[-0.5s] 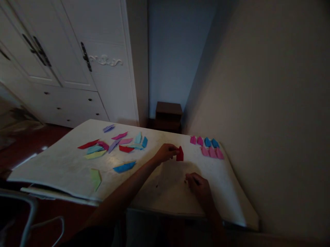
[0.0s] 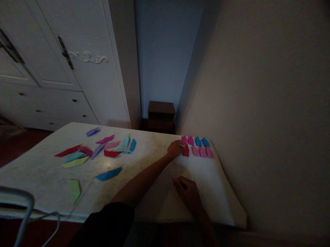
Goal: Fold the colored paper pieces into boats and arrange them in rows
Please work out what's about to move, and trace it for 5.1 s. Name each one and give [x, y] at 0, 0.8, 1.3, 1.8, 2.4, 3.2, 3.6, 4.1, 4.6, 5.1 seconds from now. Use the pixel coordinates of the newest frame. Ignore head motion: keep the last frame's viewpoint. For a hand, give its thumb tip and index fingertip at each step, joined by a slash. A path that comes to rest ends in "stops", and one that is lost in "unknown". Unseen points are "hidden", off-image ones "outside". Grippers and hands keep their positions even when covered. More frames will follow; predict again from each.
light blue paper boat: [74, 156] [74, 156] [74, 156] [74, 156] [74, 156] [66, 158] [66, 161] [117, 150] [145, 154] [152, 156]
left hand: [184, 148]/[184, 146] [186, 152]/[186, 149] [161, 173]/[164, 173] [127, 192]/[133, 190] [123, 198]/[129, 197] [124, 203]/[128, 204] [123, 202]/[126, 205] [123, 195]/[129, 194] [121, 194]/[127, 193] [122, 192]/[127, 192]
right hand: [174, 180]/[177, 190] [174, 179]/[177, 190] [174, 176]/[175, 185] [128, 158]/[132, 161] [85, 157]/[83, 155] [73, 156]/[75, 156] [70, 153]/[76, 155] [122, 145]/[121, 148] [148, 150]/[149, 156] [158, 151]/[158, 155]

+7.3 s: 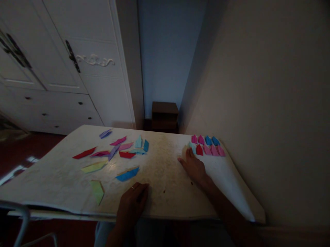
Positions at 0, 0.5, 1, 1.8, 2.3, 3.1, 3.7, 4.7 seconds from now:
light blue paper boat: [138, 142] [138, 142] [138, 142] [140, 142] [138, 140] [182, 138] [188, 138] [188, 139]
left hand: [146, 189]/[150, 186] [127, 159]/[130, 158] [139, 144]/[138, 139] [139, 143]/[138, 142] [140, 139]/[136, 139] [181, 136]/[180, 137] [186, 137]/[185, 136] [167, 166]/[164, 168]
right hand: [180, 158]/[187, 149] [177, 170]/[180, 177] [175, 171]/[179, 178] [175, 171]/[180, 179] [175, 172]/[179, 179] [174, 172]/[178, 178] [174, 173]/[176, 178] [175, 169]/[180, 177]

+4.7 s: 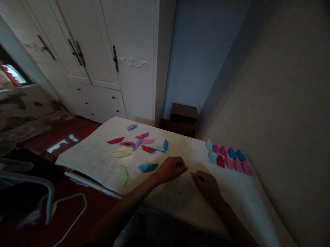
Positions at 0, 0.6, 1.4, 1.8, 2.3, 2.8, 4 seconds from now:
short lavender paper boat: [132, 127] [132, 127] [133, 128] [130, 128] [133, 128] [174, 139] [199, 149]
left hand: [186, 168]/[183, 170] [154, 182]/[143, 188] [153, 181]/[145, 189] [152, 180]/[142, 186] [150, 177]/[141, 185] [149, 174]/[140, 183] [148, 172]/[139, 181]
right hand: [192, 173]/[197, 183] [138, 133]/[138, 127] [135, 129]/[138, 128] [134, 128]/[134, 127] [137, 129]/[139, 129] [178, 141]/[180, 137] [200, 156]/[197, 152]

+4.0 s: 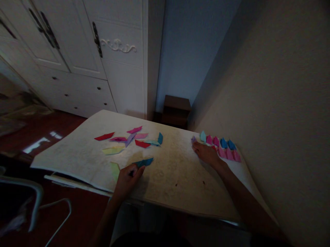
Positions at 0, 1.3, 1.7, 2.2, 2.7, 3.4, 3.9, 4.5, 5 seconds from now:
light green paper boat: [115, 172] [115, 172] [115, 172] [114, 174] [116, 164] [114, 163] [136, 167] [209, 167] [241, 173]
left hand: [143, 167]/[134, 178] [144, 168]/[134, 178] [141, 170]/[133, 180] [117, 169]/[113, 174] [113, 171]/[112, 159] [110, 168]/[110, 161] [130, 171]/[131, 168] [205, 171]/[198, 167] [234, 169]/[232, 171]
right hand: [195, 148]/[191, 145] [187, 177]/[183, 172] [188, 173]/[186, 172] [185, 173]/[185, 171] [184, 173]/[185, 171] [184, 173]/[184, 171] [184, 177]/[182, 175] [192, 181]/[188, 181] [194, 182]/[190, 180]

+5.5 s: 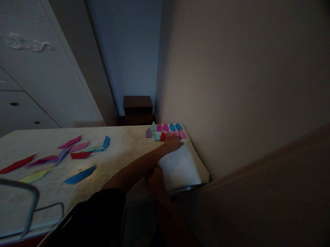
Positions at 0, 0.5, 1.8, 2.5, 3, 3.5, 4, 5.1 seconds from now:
long blue paper boat: [80, 176] [80, 176] [80, 176] [80, 176] [81, 178] [92, 171] [129, 159] [163, 145]
right hand: [145, 169]/[143, 166] [148, 167]/[145, 164] [139, 180]/[139, 188] [123, 172]/[125, 169] [85, 181]/[82, 173] [94, 174]/[93, 168] [133, 162]/[131, 155] [163, 153]/[166, 144]

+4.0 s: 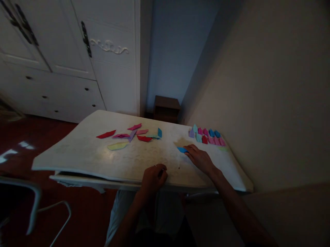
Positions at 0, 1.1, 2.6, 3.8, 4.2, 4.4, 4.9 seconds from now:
long blue paper boat: [183, 150] [206, 146] [209, 146] stops
yellow paper boat: [118, 146] [118, 146] [118, 146] [118, 146] [120, 149] [121, 148] [138, 149]
left hand: [164, 171]/[166, 171] [166, 168]/[166, 166] [165, 167]/[164, 165] [114, 149]/[109, 145] [115, 152]/[113, 149] [115, 153]/[113, 151] [131, 151]/[132, 151]
right hand: [186, 153]/[183, 147] [206, 153]/[207, 146] [206, 154]/[208, 146] [190, 165]/[197, 175] stops

